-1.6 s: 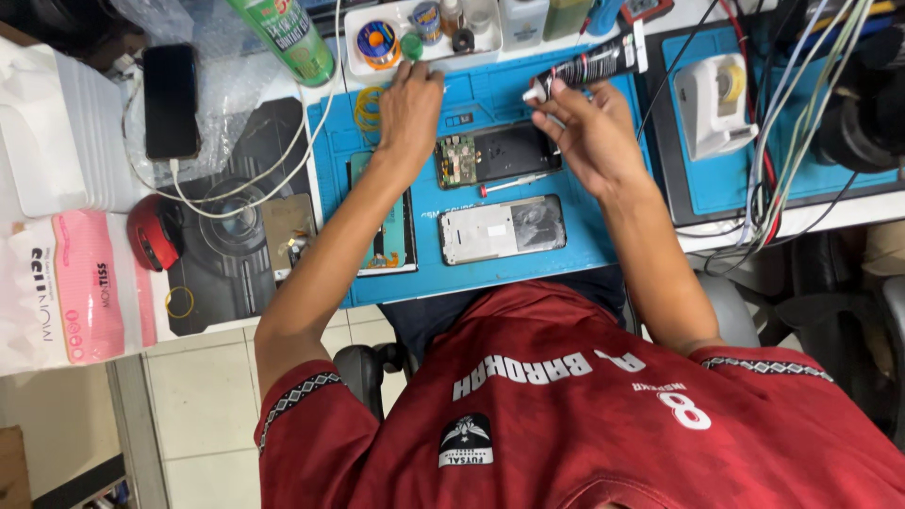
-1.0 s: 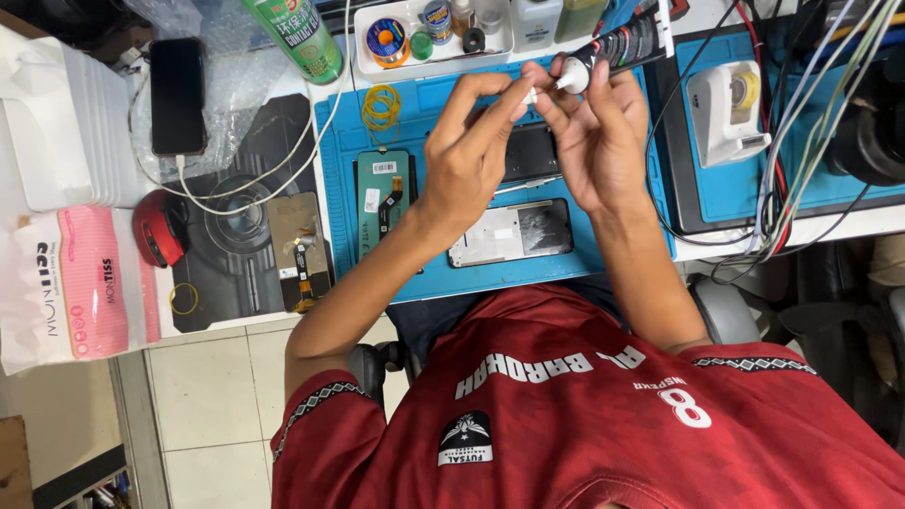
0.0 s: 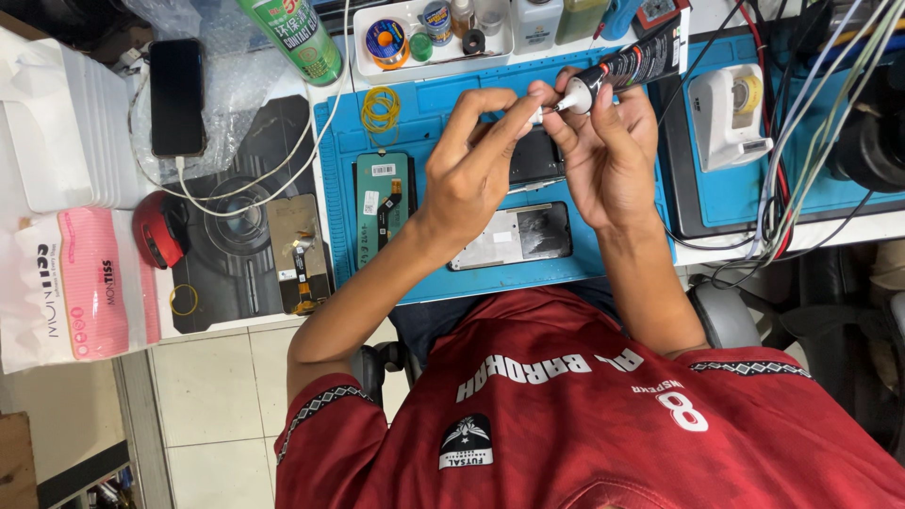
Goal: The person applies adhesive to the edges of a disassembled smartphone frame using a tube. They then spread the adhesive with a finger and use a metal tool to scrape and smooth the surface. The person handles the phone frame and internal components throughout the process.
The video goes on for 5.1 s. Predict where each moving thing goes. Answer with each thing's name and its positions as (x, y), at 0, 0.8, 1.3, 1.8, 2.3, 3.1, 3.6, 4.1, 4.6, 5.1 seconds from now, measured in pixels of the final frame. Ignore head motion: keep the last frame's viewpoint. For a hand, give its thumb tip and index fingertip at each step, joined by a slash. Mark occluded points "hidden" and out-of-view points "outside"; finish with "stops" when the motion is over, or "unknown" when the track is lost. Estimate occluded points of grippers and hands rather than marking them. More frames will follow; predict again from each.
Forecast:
black adhesive tube: (631, 65) (660, 65) (652, 102) (647, 82) (631, 60) (481, 83) stops
silver and black phone frame: (511, 236) (511, 236) (511, 236) (511, 236) (511, 236) (507, 237) (507, 236) (543, 215) (510, 171) (531, 206)
small white tube cap: (537, 115) (537, 119) (538, 111) hidden hidden (435, 87) stops
left hand: (516, 123)/(538, 87) (504, 136)/(539, 94) (541, 140)/(527, 87) (548, 103)/(548, 97) (541, 88)/(533, 83) (426, 87)/(425, 86) (515, 151)/(507, 141) (521, 193)/(584, 219) (450, 178)/(502, 115) (474, 156)/(558, 175)
right hand: (612, 89)/(589, 74) (607, 101)/(607, 70) (573, 119)/(604, 93) (578, 96)/(581, 78) (571, 68)/(576, 71) (543, 267)/(535, 190) (558, 267)/(535, 182) (611, 227)/(559, 143) (525, 261)/(578, 97) (591, 215)/(551, 113)

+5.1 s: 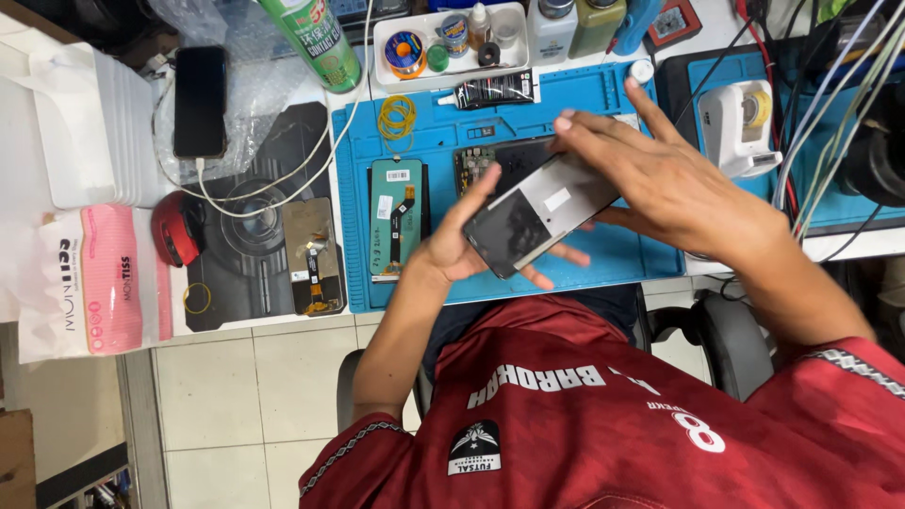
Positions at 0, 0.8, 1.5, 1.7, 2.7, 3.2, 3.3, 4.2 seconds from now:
silver and black phone frame: (543, 209) (435, 109) (428, 110) (428, 112) (446, 121) (443, 124) (444, 125) (431, 128)
left hand: (486, 161)/(567, 180) (400, 160)/(476, 77) (395, 163)/(475, 88) (392, 164)/(477, 88) (402, 176)/(498, 100) (406, 188)/(495, 105) (410, 194)/(502, 109) (404, 210)/(497, 109)
right hand: (600, 221)/(563, 120) (529, 242)/(537, 184) (544, 231)/(547, 185) (562, 233)/(566, 180) (579, 282)/(573, 223) (587, 257)/(583, 202) (589, 257)/(587, 201) (588, 276)/(586, 217)

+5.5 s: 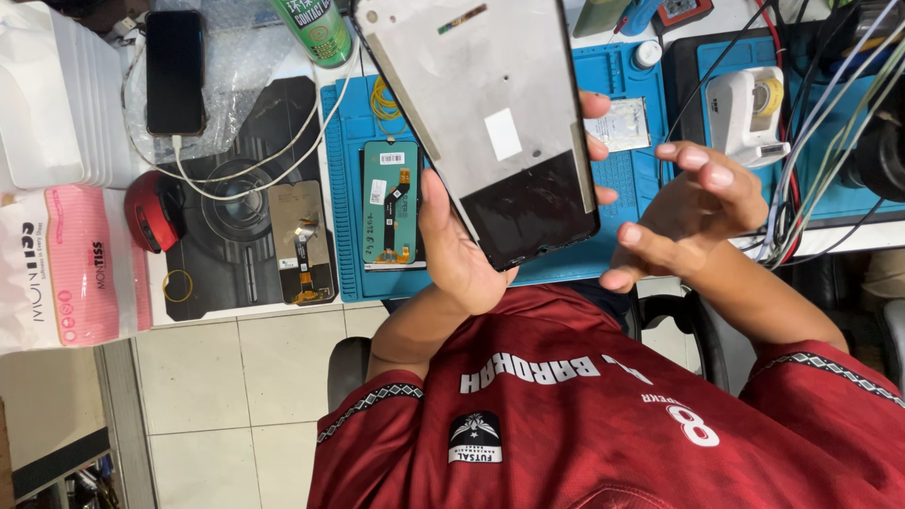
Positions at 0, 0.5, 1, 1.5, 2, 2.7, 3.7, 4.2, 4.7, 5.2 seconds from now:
silver and black phone frame: (486, 120) (515, 131) (552, 111) (556, 120) (547, 125) (555, 126) (572, 132) (573, 131) (564, 136) (561, 141)
left hand: (410, 168)/(546, 100) (445, 193)/(578, 141) (474, 131)/(576, 128) (498, 112)/(578, 115) (498, 116)/(567, 123) (506, 116)/(575, 124) (508, 120)/(555, 121) (516, 122)/(582, 134) (507, 133)/(562, 139) (506, 139)/(566, 146)
right hand: (606, 281)/(622, 228) (595, 270)/(612, 225) (573, 274)/(580, 248) (583, 286)/(566, 238) (588, 264)/(566, 205) (605, 287)/(574, 216) (596, 303)/(561, 235) (589, 275)/(571, 212) (589, 274)/(577, 190) (610, 260)/(594, 182)

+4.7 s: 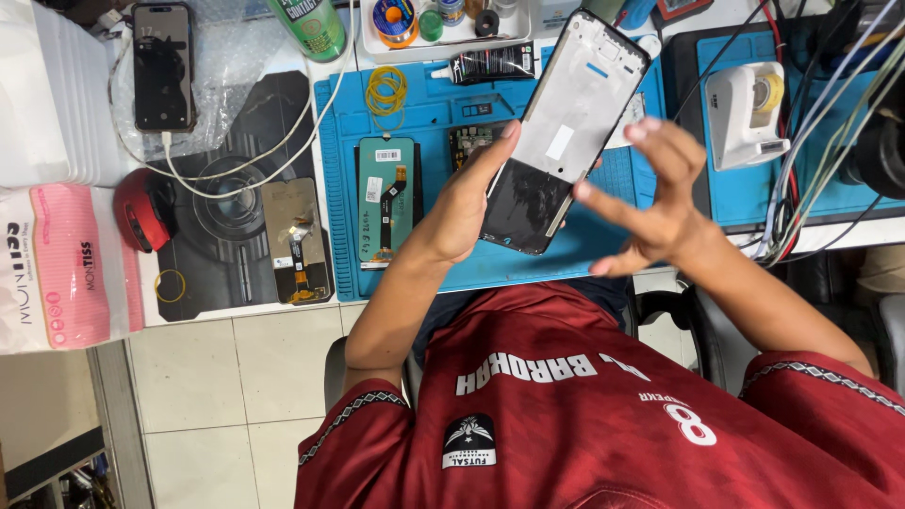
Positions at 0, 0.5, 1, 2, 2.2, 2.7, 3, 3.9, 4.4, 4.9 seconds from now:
silver and black phone frame: (564, 134) (561, 139) (559, 148) (550, 158) (554, 161) (551, 168) (550, 169) (553, 168) (541, 168) (541, 175)
left hand: (506, 131)/(562, 137) (505, 138)/(566, 145) (504, 141)/(566, 163) (498, 143)/(556, 167) (500, 147)/(553, 156) (500, 151)/(553, 164) (499, 152)/(553, 167) (502, 153)/(554, 171) (489, 155)/(544, 172) (491, 159)/(543, 175)
right hand: (589, 274)/(577, 189) (610, 260)/(594, 180) (618, 250)/(606, 166) (620, 227)/(611, 147) (588, 272)/(568, 201) (590, 275)/(568, 204) (656, 228)/(642, 138) (635, 254)/(625, 168) (631, 223)/(631, 135) (602, 257)/(586, 180)

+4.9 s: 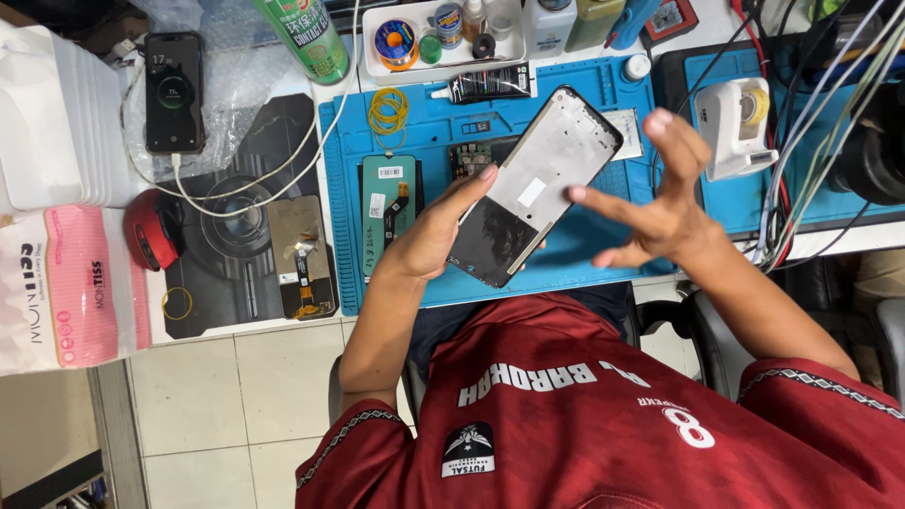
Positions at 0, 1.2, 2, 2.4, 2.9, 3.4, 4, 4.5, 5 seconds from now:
silver and black phone frame: (534, 187) (545, 210) (449, 162) (446, 162) (448, 150) (444, 141) (442, 139) (449, 132) (446, 129)
left hand: (486, 172)/(536, 187) (491, 174)/(547, 207) (413, 217)/(451, 102) (393, 223)/(447, 103) (370, 198)/(449, 95) (362, 180)/(443, 89) (360, 176)/(444, 85) (362, 163)/(458, 79) (359, 150)/(461, 74)
right hand: (594, 265)/(577, 191) (597, 240)/(628, 75) (527, 248)/(565, 177) (549, 254)/(546, 195) (536, 264)/(530, 209) (534, 270)/(525, 209) (543, 266)/(532, 204) (545, 308)/(558, 241) (552, 305)/(560, 255)

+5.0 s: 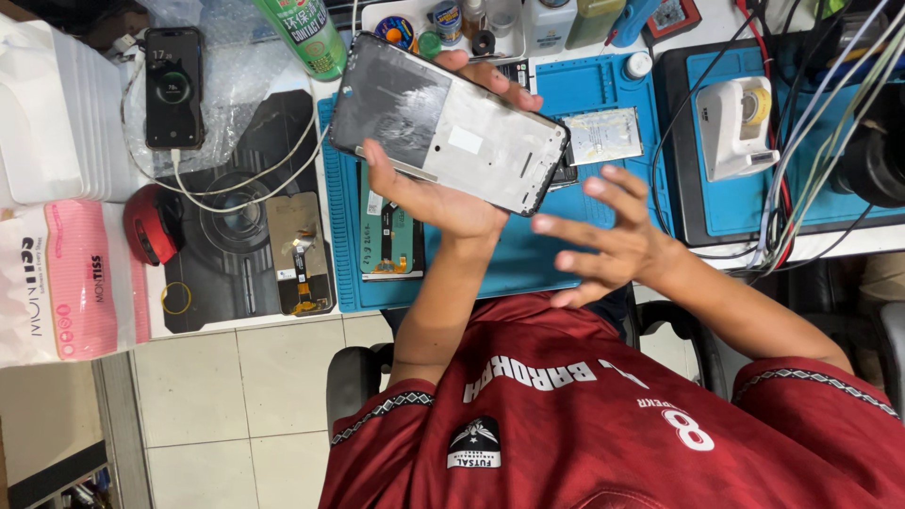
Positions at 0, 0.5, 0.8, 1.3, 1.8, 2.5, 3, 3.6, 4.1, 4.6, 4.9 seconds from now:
silver and black phone frame: (448, 126) (453, 122) (453, 120) (457, 118) (458, 117) (462, 115) (466, 112) (509, 108) (541, 126) stops
left hand: (360, 146)/(463, 70) (369, 131)/(471, 69) (362, 126)/(469, 65) (364, 132)/(487, 65) (354, 139)/(494, 67) (362, 120)/(490, 62) (379, 106)/(494, 55) (436, 64)/(555, 56) (487, 62)/(586, 75) (495, 70)/(584, 78) (493, 83)/(584, 95)
right hand: (554, 303)/(562, 253) (558, 286)/(572, 225) (573, 240)/(607, 166) (565, 263)/(582, 190) (569, 259)/(582, 188) (588, 270)/(613, 195) (595, 268)/(616, 193) (607, 299)/(612, 223) (611, 301)/(613, 217) (628, 295)/(631, 199) (600, 319)/(584, 236)

